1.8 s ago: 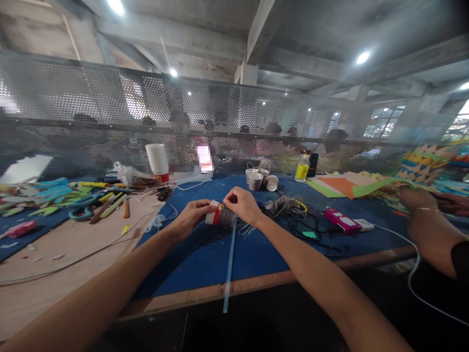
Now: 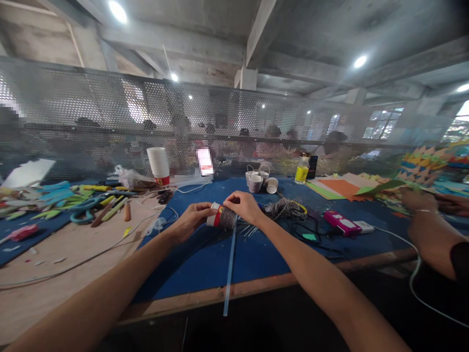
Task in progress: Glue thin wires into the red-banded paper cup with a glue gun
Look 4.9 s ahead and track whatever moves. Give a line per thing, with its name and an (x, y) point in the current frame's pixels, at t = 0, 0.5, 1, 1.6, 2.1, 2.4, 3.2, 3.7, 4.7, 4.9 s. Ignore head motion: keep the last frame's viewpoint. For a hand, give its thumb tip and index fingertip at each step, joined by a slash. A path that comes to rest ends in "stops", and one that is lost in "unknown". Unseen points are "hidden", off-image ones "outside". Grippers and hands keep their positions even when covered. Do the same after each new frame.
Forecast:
red-banded paper cup wrapped in gray cord: (221, 216) (220, 214) (218, 212) (212, 199) (207, 196) (207, 196) (204, 196) stops
blue glue gun with long glue stick: (236, 202) (236, 202) (236, 202) (236, 202) (236, 202) (236, 202) (232, 197) (231, 188) (218, 196) (217, 196)
left hand: (219, 211)/(219, 213) (218, 210)/(218, 211) (216, 208)/(217, 211) (207, 200)/(211, 199) (203, 197)/(205, 194) stops
right hand: (225, 203)/(226, 204) (226, 200)/(224, 202) (225, 202)/(222, 199) (228, 196)/(225, 195) (244, 207)/(245, 201) (249, 206)/(248, 199) (247, 201)/(247, 194) (235, 191)/(236, 189) (220, 204)/(223, 200) (220, 204)/(223, 199)

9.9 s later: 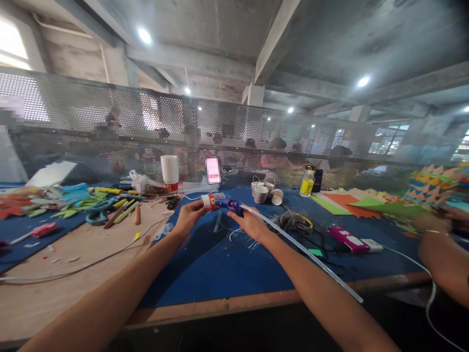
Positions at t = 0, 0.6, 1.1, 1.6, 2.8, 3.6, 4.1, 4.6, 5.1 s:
red-banded paper cup wrapped in gray cord: (213, 202) (213, 203) (214, 203) (214, 203) (211, 200) (215, 201) (221, 206) (226, 215) (228, 217)
blue glue gun with long glue stick: (232, 206) (233, 205) (233, 204) (234, 204) (243, 210) (249, 215) hidden hidden hidden
left hand: (213, 206)/(213, 203) (215, 207)/(214, 204) (216, 208)/(215, 205) (215, 208)/(215, 204) (209, 204)/(210, 200) (212, 206)/(214, 202) (219, 210)/(220, 208) (224, 217)/(227, 215) (226, 219)/(228, 217)
right hand: (229, 213)/(233, 209) (230, 212)/(234, 209) (230, 212)/(234, 208) (230, 212)/(233, 209) (250, 218)/(251, 210) (220, 222)/(222, 212) (229, 209)/(229, 210) (231, 207)/(232, 207) (232, 206)/(234, 207)

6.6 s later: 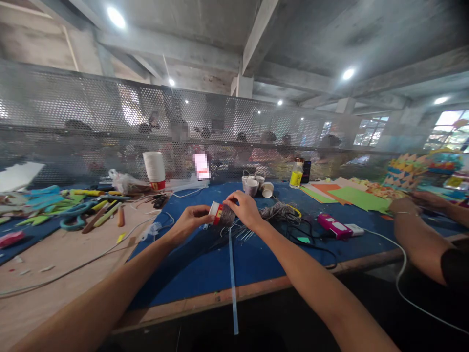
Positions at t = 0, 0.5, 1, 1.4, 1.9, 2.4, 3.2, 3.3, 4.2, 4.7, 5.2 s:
left hand: (216, 217)/(219, 216) (216, 216)/(218, 215) (216, 216)/(217, 215) (216, 217)/(218, 216) (216, 217)/(217, 217) (216, 217)/(217, 217) (216, 218)/(218, 218) (216, 218)/(219, 218) (215, 217)/(218, 218) (215, 217)/(218, 217) (212, 210)/(215, 208)

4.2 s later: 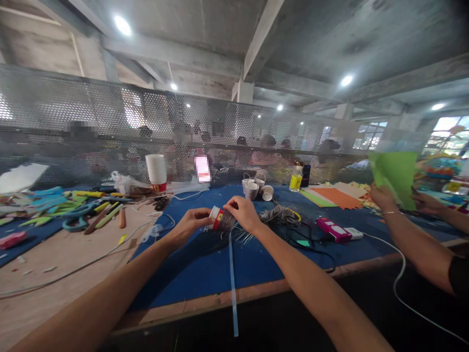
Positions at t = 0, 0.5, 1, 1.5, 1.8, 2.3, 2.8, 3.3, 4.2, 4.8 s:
red-banded paper cup wrapped in gray cord: (221, 219) (221, 219) (217, 210) (215, 212) (217, 213) (218, 215) (217, 215) stops
left hand: (216, 220)/(219, 220) (216, 220)/(218, 219) (212, 213)/(215, 210) (211, 210)/(212, 211) (213, 211)/(214, 211) (215, 213)/(217, 214) stops

